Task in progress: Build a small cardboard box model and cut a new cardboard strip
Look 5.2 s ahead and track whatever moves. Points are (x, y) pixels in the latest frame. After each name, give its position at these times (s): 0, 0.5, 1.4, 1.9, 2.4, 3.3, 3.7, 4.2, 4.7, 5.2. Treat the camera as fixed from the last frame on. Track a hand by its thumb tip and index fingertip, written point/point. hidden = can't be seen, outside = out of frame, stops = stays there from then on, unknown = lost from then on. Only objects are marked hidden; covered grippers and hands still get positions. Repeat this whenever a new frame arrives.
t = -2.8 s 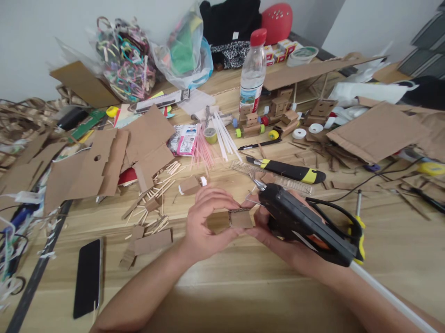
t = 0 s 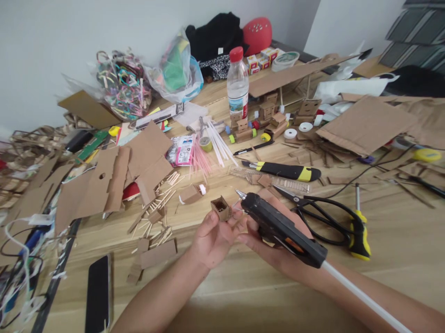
small cardboard box: (220, 208) (221, 208) (219, 207) (220, 208) (231, 218) (183, 187) (161, 195) (171, 198) (169, 194) (171, 181)
black hot glue gun: (282, 229) (282, 231) (285, 225) (287, 223) (286, 219) (257, 211) (234, 238) stops
left hand: (217, 213)/(225, 209) (216, 212)/(225, 208) (214, 210)/(221, 207) (216, 213)/(224, 204) (237, 225)/(225, 209) (187, 192)/(174, 181) (162, 198)/(159, 189) (170, 193)/(169, 195) (173, 187)/(167, 196) (152, 176)/(162, 190)
right hand: (235, 231)/(241, 219) (235, 230)/(241, 221) (234, 231)/(239, 213) (234, 228)/(240, 215) (232, 227)/(240, 208) (244, 223)/(243, 215) (247, 236)/(226, 231) (188, 208)/(176, 209) (175, 193)/(160, 193) (176, 183)/(168, 174)

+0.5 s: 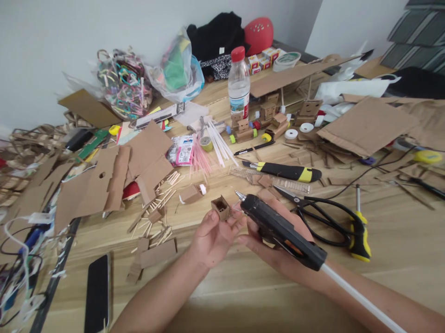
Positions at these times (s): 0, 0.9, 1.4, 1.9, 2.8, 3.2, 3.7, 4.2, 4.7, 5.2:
small cardboard box: (221, 208) (219, 207) (221, 208) (232, 218) (183, 187) (161, 195) (171, 198) (169, 194) (171, 180) (175, 179)
black hot glue gun: (282, 231) (285, 226) (288, 224) (287, 220) (258, 211) (234, 238) stops
left hand: (217, 212)/(226, 208) (214, 210)/(221, 207) (216, 213)/(224, 204) (238, 225)/(226, 209) (188, 192)/(174, 181) (163, 197)/(160, 189) (170, 192)/(170, 194) (174, 186)/(167, 195) (153, 175)/(163, 189) (177, 190)/(165, 175)
right hand: (236, 230)/(242, 221) (235, 231)/(239, 213) (235, 228)/(240, 215) (233, 227)/(240, 208) (245, 223)/(243, 215) (247, 236)/(226, 230) (189, 208)/(176, 209) (175, 193)/(160, 193) (177, 183)/(169, 174) (178, 182)/(181, 163)

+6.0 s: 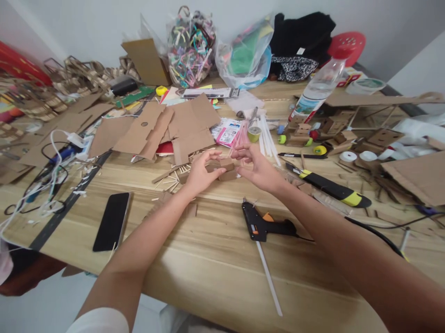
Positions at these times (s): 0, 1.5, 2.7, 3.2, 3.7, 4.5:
left hand: (226, 170)/(222, 156) (222, 169)/(234, 149) (226, 168)/(222, 152) stops
right hand: (233, 169)/(231, 151) (230, 173)/(224, 157) (224, 168)/(222, 158) (223, 167)/(221, 158) (224, 167)/(221, 158) (287, 228)/(283, 210)

